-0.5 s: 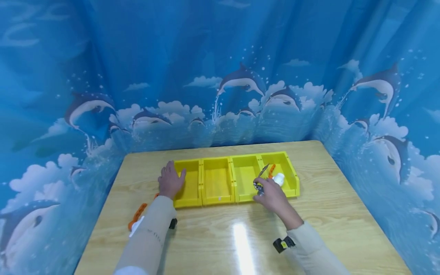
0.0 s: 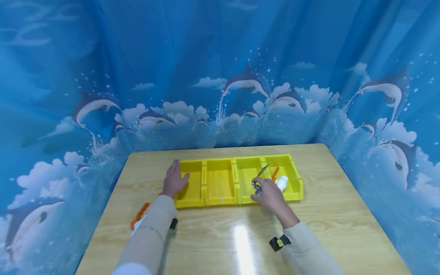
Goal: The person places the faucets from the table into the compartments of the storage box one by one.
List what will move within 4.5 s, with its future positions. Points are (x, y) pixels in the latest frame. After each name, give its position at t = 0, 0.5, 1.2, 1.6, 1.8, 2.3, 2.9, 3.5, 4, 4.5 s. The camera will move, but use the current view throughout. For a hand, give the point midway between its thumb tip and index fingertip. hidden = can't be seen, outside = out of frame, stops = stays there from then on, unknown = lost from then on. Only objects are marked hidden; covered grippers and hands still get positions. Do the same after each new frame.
metal valve faucet with dark lever handle: (258, 185) (255, 182) (252, 178) (250, 177) (249, 176) (246, 176) stops
right hand: (251, 190) (249, 186) (246, 182) (244, 181) (243, 179) (242, 179) (241, 180) (241, 182) stops

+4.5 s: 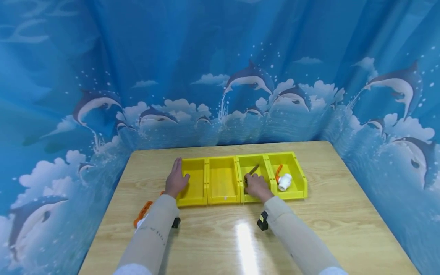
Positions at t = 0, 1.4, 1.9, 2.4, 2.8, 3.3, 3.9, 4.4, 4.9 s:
metal valve faucet with dark lever handle: (248, 177) (249, 177) (250, 176) (249, 180) (254, 184) stops
right hand: (244, 184) (243, 183) (244, 183) (246, 179) (248, 175) (251, 174) (263, 172) (275, 166) (288, 163)

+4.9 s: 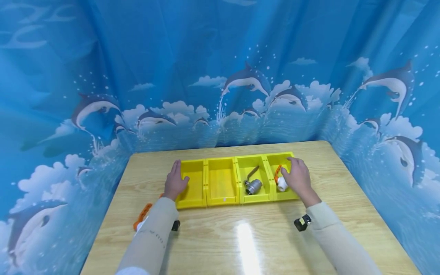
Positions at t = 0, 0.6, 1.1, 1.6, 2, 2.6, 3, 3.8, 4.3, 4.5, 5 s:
right hand: (286, 163) (296, 164) (297, 165) (297, 166) (295, 164) (295, 158) (296, 161) stops

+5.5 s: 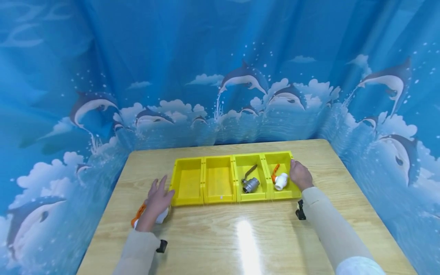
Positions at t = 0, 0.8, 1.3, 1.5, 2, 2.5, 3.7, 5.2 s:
white plastic faucet with orange handle: (163, 215) (163, 215) (163, 215) (163, 215) (164, 207) (165, 207) (167, 205) (168, 206)
left hand: (168, 183) (166, 198) (166, 202) (164, 206) (161, 211) (162, 212) (165, 207) (167, 209)

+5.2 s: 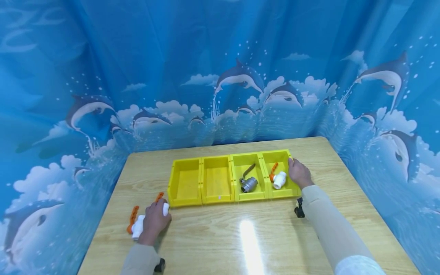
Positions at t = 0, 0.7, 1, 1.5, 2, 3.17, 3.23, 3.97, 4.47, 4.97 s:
white plastic faucet with orange handle: (164, 207) (162, 205) (161, 204) (159, 202) (161, 200) (172, 195) (172, 194) (178, 190) (182, 189) (188, 189)
left hand: (165, 210) (164, 208) (162, 206) (161, 203) (164, 202) (175, 196) (176, 196) (182, 192) (187, 191) (192, 191)

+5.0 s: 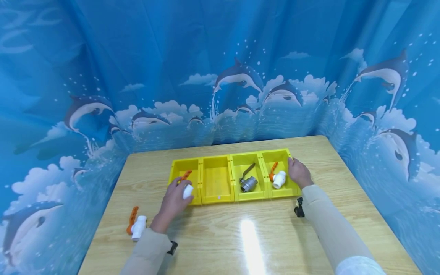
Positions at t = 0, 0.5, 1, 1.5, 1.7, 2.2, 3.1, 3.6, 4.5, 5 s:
white plastic faucet with orange handle: (187, 189) (191, 189) (195, 190) (200, 191) (201, 190) (204, 190) (212, 189) (216, 188) (219, 188) (221, 189)
left hand: (192, 191) (195, 191) (199, 192) (204, 193) (205, 192) (208, 192) (216, 191) (220, 191) (224, 191) (226, 190)

